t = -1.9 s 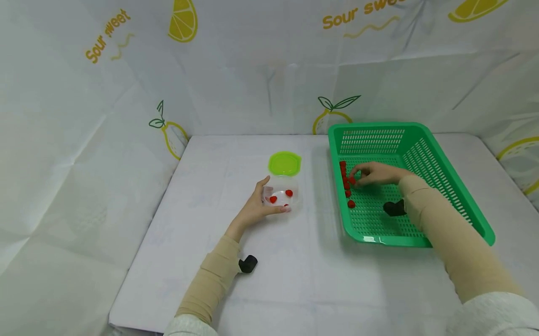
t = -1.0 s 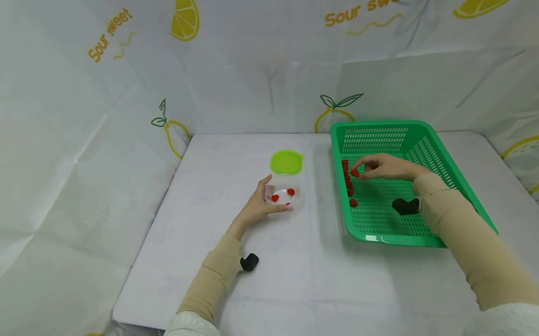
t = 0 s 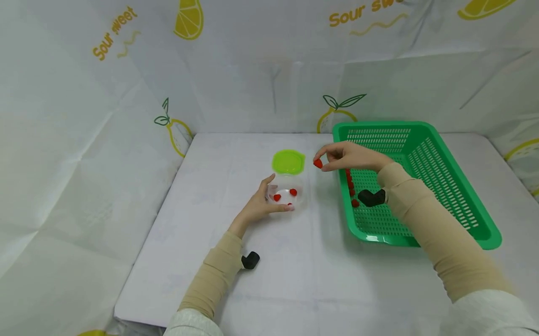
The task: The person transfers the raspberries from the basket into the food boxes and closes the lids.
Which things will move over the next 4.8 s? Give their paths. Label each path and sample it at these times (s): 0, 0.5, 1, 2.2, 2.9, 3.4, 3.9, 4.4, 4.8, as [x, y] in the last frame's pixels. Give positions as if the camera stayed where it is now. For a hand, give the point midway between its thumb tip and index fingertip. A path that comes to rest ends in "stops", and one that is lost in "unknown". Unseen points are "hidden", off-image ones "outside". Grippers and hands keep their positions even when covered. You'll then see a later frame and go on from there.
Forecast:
red raspberry: [318, 163] [294, 167] [286, 174] [286, 190] stops
right hand: [325, 165] [301, 169] [293, 176] [295, 185] [294, 184] [293, 183] [302, 176] [329, 165] [348, 163]

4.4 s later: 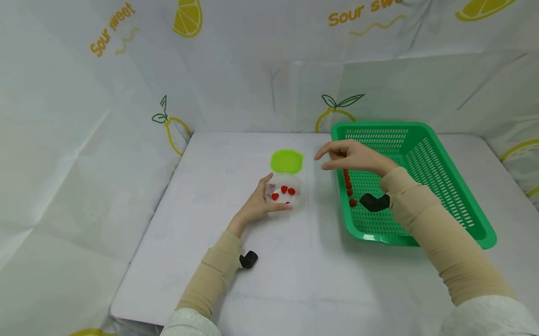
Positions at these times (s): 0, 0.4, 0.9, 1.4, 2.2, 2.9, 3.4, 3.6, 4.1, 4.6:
right hand: [327, 164] [347, 163] [362, 175] [360, 183] [356, 186] [358, 187] [356, 186] [357, 187] [358, 187] [364, 180]

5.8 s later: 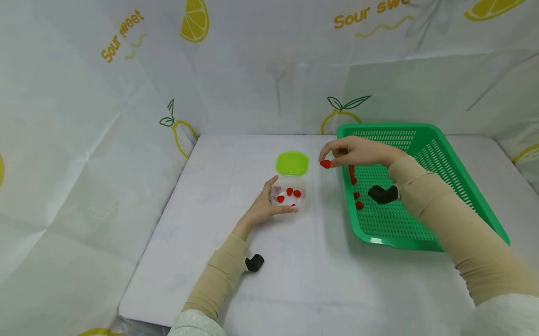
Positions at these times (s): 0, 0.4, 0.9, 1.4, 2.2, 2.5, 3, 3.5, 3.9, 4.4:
red raspberry: [325, 163] [305, 170] [292, 178] [289, 186] [282, 194] stops
right hand: [332, 164] [311, 170] [298, 179] [295, 184] [293, 186] [293, 186] [294, 181] [319, 162] [352, 160] [368, 178]

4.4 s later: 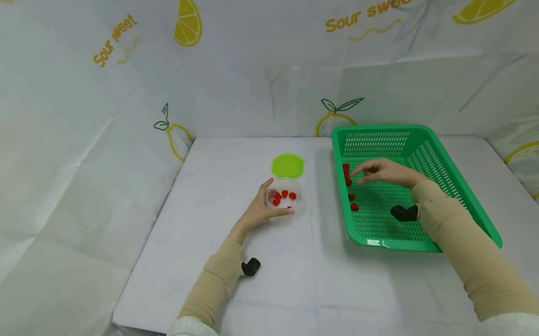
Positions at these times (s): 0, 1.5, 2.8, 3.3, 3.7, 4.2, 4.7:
red raspberry: [355, 207] [354, 207] [357, 197] [360, 187] [354, 180] [329, 173] [299, 173]
right hand: [362, 180] [362, 205] [366, 198] [368, 188] [363, 181] [339, 174] [307, 173]

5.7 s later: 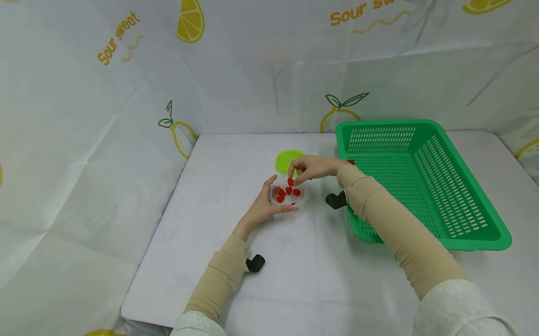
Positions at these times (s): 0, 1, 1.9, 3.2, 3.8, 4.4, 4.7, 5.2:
red raspberry: [291, 182] [295, 188] [297, 199] stops
right hand: [299, 182] [302, 187] [303, 189] [334, 165] [364, 170] [364, 188] stops

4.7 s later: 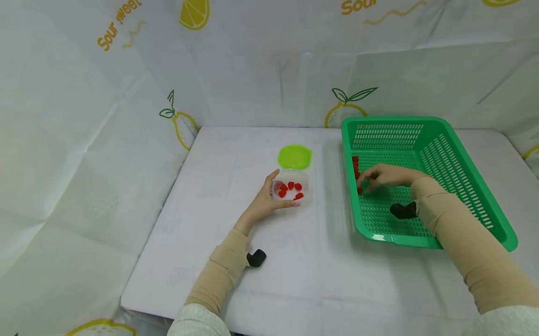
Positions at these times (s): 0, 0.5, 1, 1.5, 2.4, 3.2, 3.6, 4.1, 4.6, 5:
red raspberry: [360, 190] [360, 190] [360, 190] [359, 191] [361, 186] [368, 174] [352, 167] [318, 165] [299, 169] [298, 175]
right hand: [369, 190] [369, 189] [369, 192] [367, 192] [371, 188] [376, 176] [361, 169] [328, 166] [307, 170] [306, 175]

